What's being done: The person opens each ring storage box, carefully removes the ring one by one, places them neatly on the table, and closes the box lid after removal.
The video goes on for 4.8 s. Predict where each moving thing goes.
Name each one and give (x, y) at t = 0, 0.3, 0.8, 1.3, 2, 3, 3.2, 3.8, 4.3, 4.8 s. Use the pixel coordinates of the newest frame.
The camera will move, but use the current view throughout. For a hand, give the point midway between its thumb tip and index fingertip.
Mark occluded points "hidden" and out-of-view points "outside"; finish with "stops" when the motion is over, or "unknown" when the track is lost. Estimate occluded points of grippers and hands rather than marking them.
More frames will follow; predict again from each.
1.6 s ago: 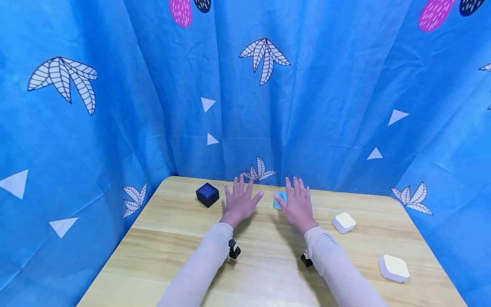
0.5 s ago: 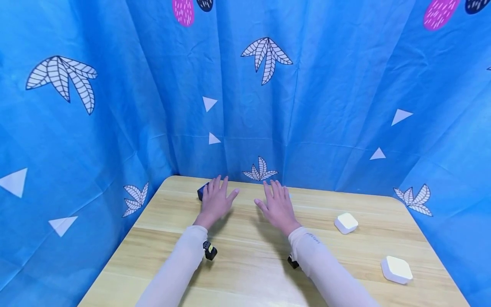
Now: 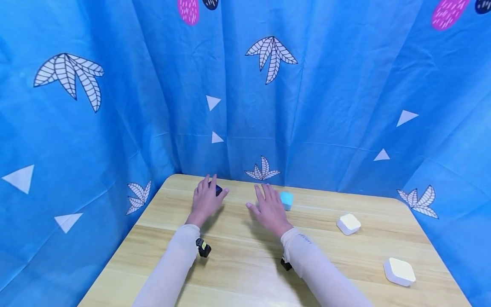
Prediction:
dark blue ring box: (216, 191) (216, 191) (216, 191) (213, 192) (212, 194) (215, 201) (216, 203) (219, 208) (219, 213) (218, 216)
left hand: (218, 182) (213, 185) (209, 189) (206, 191) (203, 195) (207, 201) (208, 203) (211, 208) (212, 210) (211, 213)
right hand: (249, 195) (244, 196) (239, 199) (234, 199) (229, 201) (226, 203) (226, 204) (224, 207) (223, 208) (221, 213)

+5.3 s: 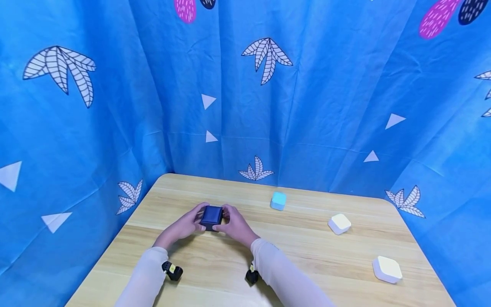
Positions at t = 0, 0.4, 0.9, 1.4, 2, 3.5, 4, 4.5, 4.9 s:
dark blue ring box: (211, 217) (209, 221) (206, 226) (204, 230) (202, 235) stops
left hand: (202, 216) (200, 219) (197, 224) (194, 228) (192, 233) (193, 237) stops
right hand: (213, 218) (211, 222) (207, 228) (204, 233) (202, 240) (203, 235) (203, 235) (203, 231) (205, 227)

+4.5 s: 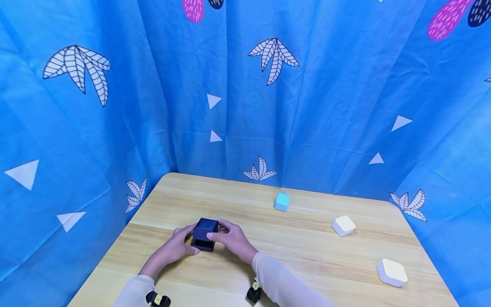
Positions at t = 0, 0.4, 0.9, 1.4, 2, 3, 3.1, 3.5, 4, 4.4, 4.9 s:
right hand: (207, 230) (209, 226) (211, 222) (212, 221) (213, 222) (209, 225) (209, 225) (210, 226) (212, 231) (207, 237) (202, 238)

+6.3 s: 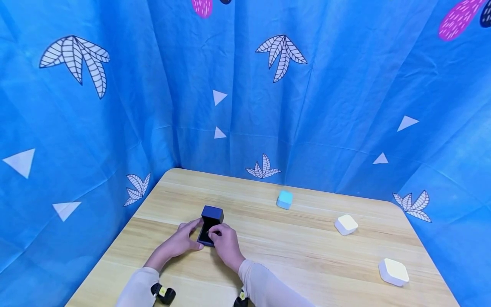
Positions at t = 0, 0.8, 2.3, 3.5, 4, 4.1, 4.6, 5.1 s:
small metal ring: (209, 233) (211, 233) (194, 268) stops
right hand: (205, 234) (207, 234) (191, 268) (191, 267) (192, 262) (192, 260) (197, 250) (207, 239)

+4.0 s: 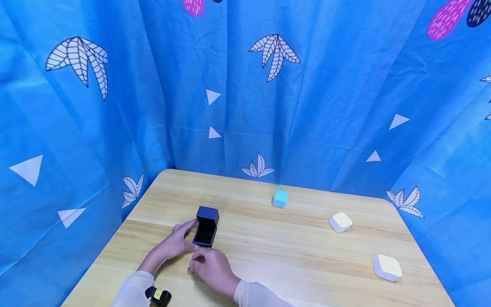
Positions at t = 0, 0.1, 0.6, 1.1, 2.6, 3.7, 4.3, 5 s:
right hand: (187, 264) (188, 261) (193, 251) (203, 240) (212, 211) (210, 214) (209, 217) (208, 219)

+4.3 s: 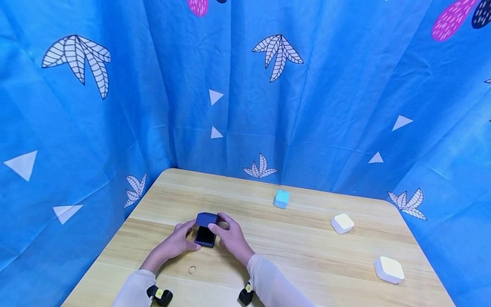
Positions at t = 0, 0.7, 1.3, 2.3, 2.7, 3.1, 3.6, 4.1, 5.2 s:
left hand: (195, 233) (197, 231) (197, 231) (197, 232) (196, 232) (196, 229) (205, 218) (227, 213) (262, 207)
right hand: (210, 219) (209, 220) (206, 226) (204, 231) (205, 231) (212, 225) (225, 216) (240, 209) (268, 200)

